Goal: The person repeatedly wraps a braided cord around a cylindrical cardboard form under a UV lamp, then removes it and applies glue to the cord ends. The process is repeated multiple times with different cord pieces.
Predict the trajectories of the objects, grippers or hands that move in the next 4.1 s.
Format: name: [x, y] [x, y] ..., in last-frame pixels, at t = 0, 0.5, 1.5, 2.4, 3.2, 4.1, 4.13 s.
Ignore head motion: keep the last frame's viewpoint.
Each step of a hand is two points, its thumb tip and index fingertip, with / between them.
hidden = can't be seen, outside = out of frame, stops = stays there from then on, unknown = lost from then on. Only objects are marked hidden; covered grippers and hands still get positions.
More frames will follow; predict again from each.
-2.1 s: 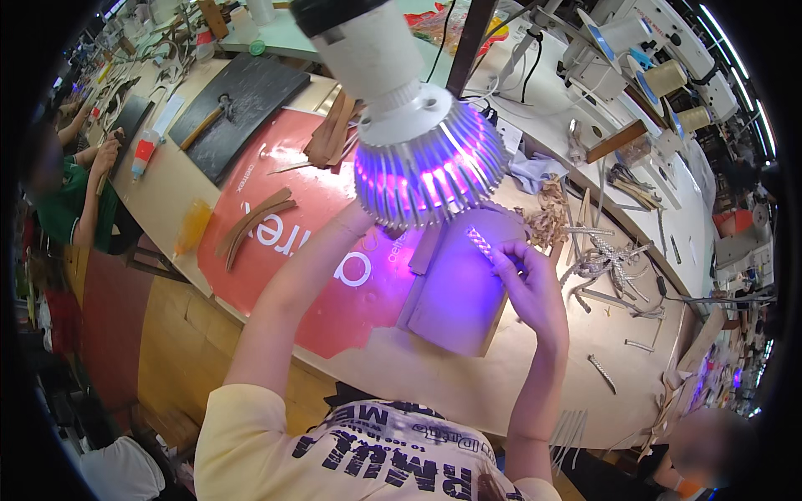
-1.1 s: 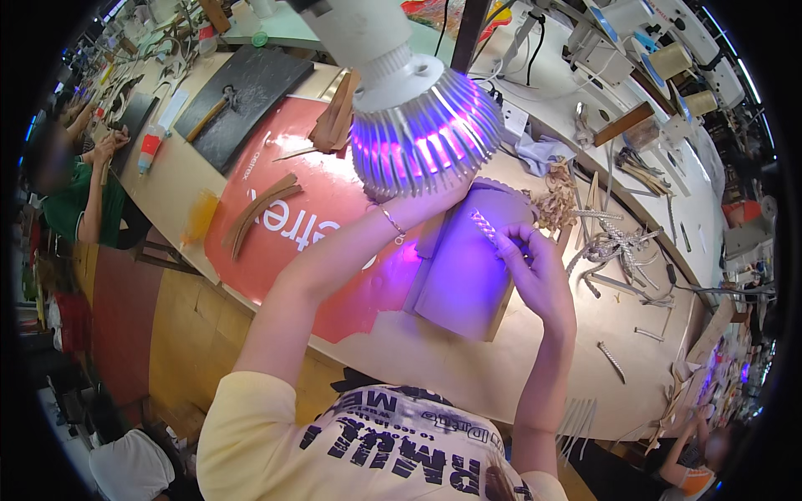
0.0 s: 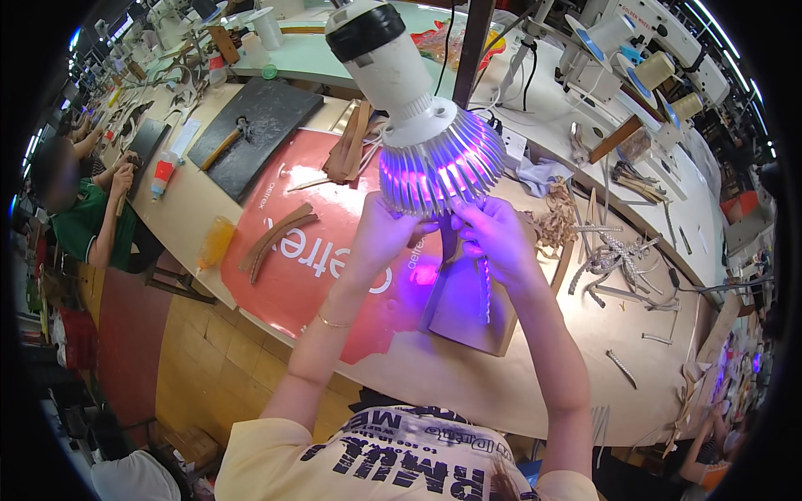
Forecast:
silver braided cord: [484, 266] [495, 264] [564, 273] [595, 327] [566, 308] stops
brown leather strip: [441, 220] [449, 219] [495, 229] [545, 280] [502, 265] stops
brown leather strip: hidden hidden [406, 215] [423, 230] [416, 226] hidden hidden
left hand: [429, 202]/[431, 198] [439, 218]/[445, 204] [358, 173]/[366, 175] [529, 296]/[539, 245] [475, 245]/[470, 224] [459, 250]/[461, 232] [459, 250]/[460, 232]
right hand: [455, 198]/[455, 213] [459, 206]/[450, 215] [551, 245]/[539, 239] [578, 308]/[572, 296] [540, 292]/[534, 290] [550, 294]/[546, 296] [550, 294]/[546, 296]

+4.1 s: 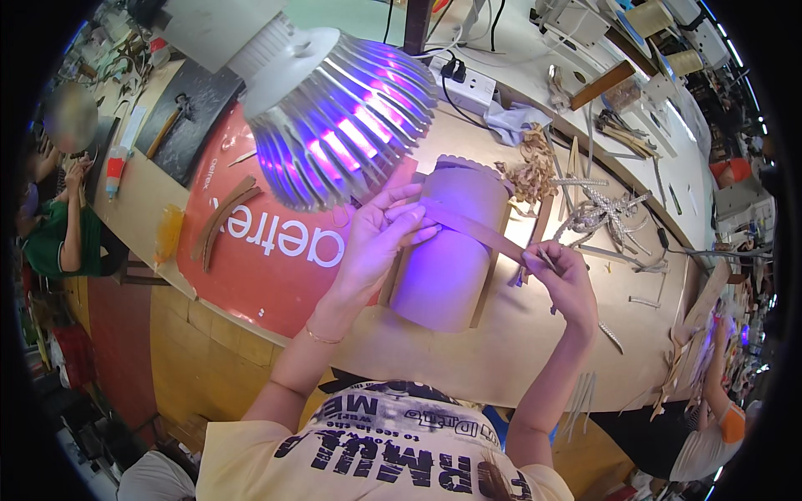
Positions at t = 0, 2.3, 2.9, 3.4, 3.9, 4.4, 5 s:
silver braided cord: [551, 269] hidden [449, 206] [582, 249] [596, 277] [466, 255] [498, 249]
brown leather strip: [469, 227] [402, 208] [414, 192] [512, 177] [471, 210] [432, 240] [448, 230]
brown leather strip: hidden [349, 207] [368, 214] [430, 153] [385, 180] hidden hidden
left hand: [416, 209]/[418, 187] [351, 186]/[358, 172] [373, 173]/[384, 168] [326, 146]/[341, 123] [301, 152]/[298, 143] [419, 242]/[418, 215] [423, 223]/[421, 199]
right hand: [527, 255]/[522, 257] [388, 194]/[388, 192] [410, 195]/[420, 182] [570, 202]/[558, 204] [593, 266]/[587, 264] [444, 247]/[444, 230] [450, 249]/[502, 216]

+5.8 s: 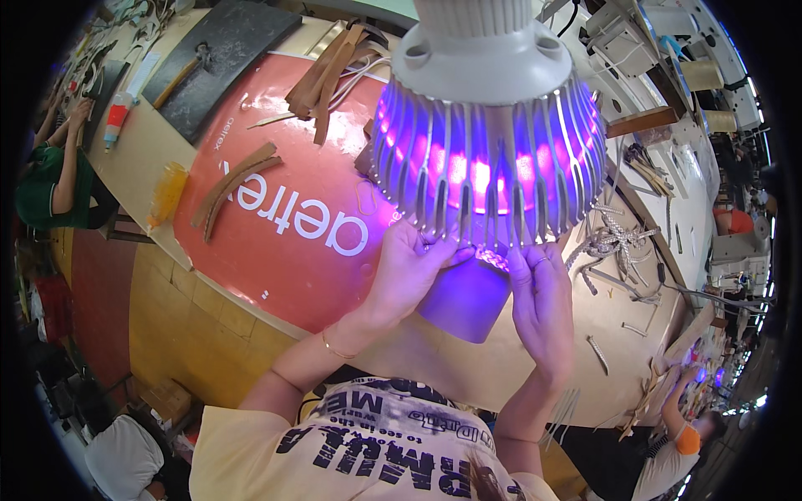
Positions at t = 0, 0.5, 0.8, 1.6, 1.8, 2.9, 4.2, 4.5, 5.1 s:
brown leather strip: [476, 253] hidden hidden hidden hidden hidden [494, 258] stops
left hand: [456, 233]/[453, 203] [459, 237]/[455, 202] [453, 237]/[449, 203] [447, 233]/[445, 199] [443, 228]/[436, 195] [446, 231]/[435, 214] [448, 262]/[475, 236] [444, 262]/[473, 237] [443, 255]/[468, 227]
right hand: [509, 255]/[516, 255] [488, 240]/[485, 246] [488, 237]/[485, 242] [483, 230]/[484, 238] [481, 229]/[482, 241] [496, 242]/[521, 220] [517, 263]/[519, 268] [511, 262]/[510, 270] [499, 258]/[512, 276]

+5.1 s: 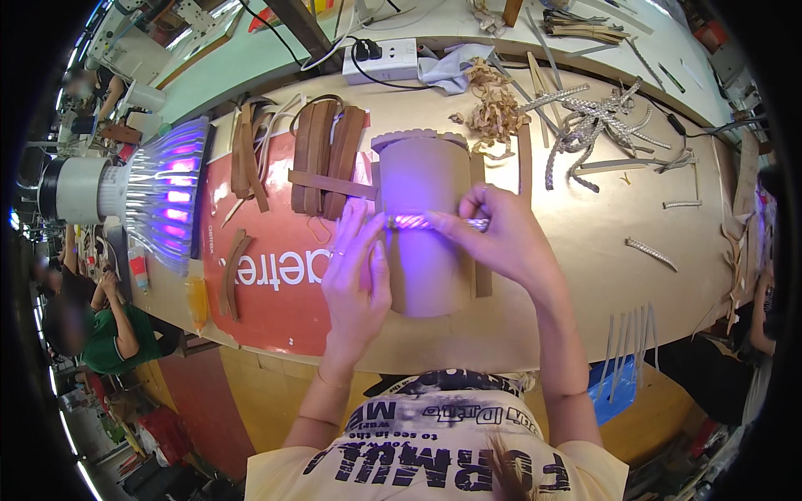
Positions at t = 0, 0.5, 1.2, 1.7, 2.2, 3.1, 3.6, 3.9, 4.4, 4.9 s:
brown leather strip: [425, 228] [438, 229] [433, 225] [434, 227] [431, 231] [440, 224] [432, 230] [439, 237] [443, 227] [230, 273]
left hand: [375, 247]/[379, 211] [421, 273]/[422, 226] [436, 276]/[429, 230] [436, 279]/[428, 229] [433, 281]/[428, 230] [440, 282]/[430, 227] [440, 275]/[414, 215] [441, 282]/[401, 217] [432, 239]/[422, 218] [243, 282]/[247, 279]
right hand: [432, 220]/[470, 227] [455, 215]/[476, 224] [461, 210]/[477, 219] [474, 210]/[479, 220] [471, 216]/[473, 226] [483, 208]/[491, 218] [436, 280]/[451, 212] [455, 273]/[478, 217] [490, 245]/[519, 200] [619, 263]/[620, 250]

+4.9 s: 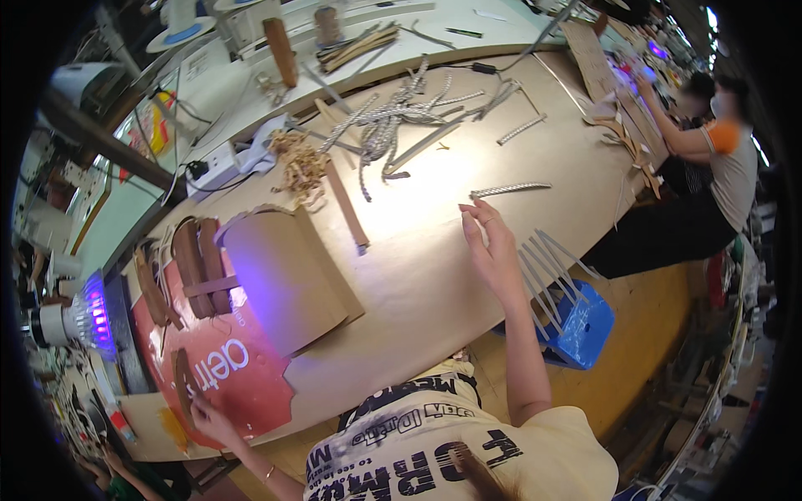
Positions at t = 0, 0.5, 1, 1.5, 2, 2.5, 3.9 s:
silver braided cord: hidden hidden hidden [272, 261] [252, 266] [262, 257] [424, 268]
left hand: [196, 394]/[200, 392] [186, 394]/[176, 398] [188, 371]/[176, 362] [246, 287]/[237, 252] [195, 297]/[190, 270] [210, 285]/[209, 281] [295, 373]/[288, 361]
right hand: [465, 219]/[466, 208] [603, 195]/[614, 195] [610, 209]/[613, 209] [327, 266]/[317, 249] [303, 264]/[289, 246] [304, 232]/[295, 215] [443, 238]/[442, 232]

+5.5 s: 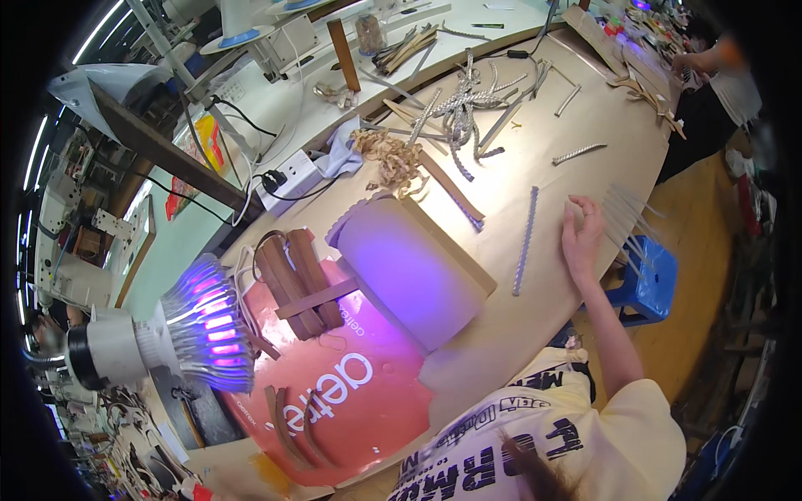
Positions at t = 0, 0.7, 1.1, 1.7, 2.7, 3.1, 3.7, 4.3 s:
silver braided cord: [526, 240] [522, 217] [519, 217] [523, 221] hidden hidden [521, 245] [515, 272]
glue bottle with red label: hidden [599, 207] [575, 143] [558, 155] [563, 145] [563, 145] [560, 165] [553, 206]
left hand: [206, 470]/[203, 474] [568, 275]/[543, 234] [551, 246]/[526, 211] [554, 246]/[528, 212] unknown
right hand: [571, 207]/[573, 200] [576, 246]/[571, 190] [547, 153]/[558, 144] [531, 164]/[539, 158] [541, 149]/[545, 146] [541, 147]/[545, 143] [535, 173]/[541, 163] [525, 222]/[532, 206]

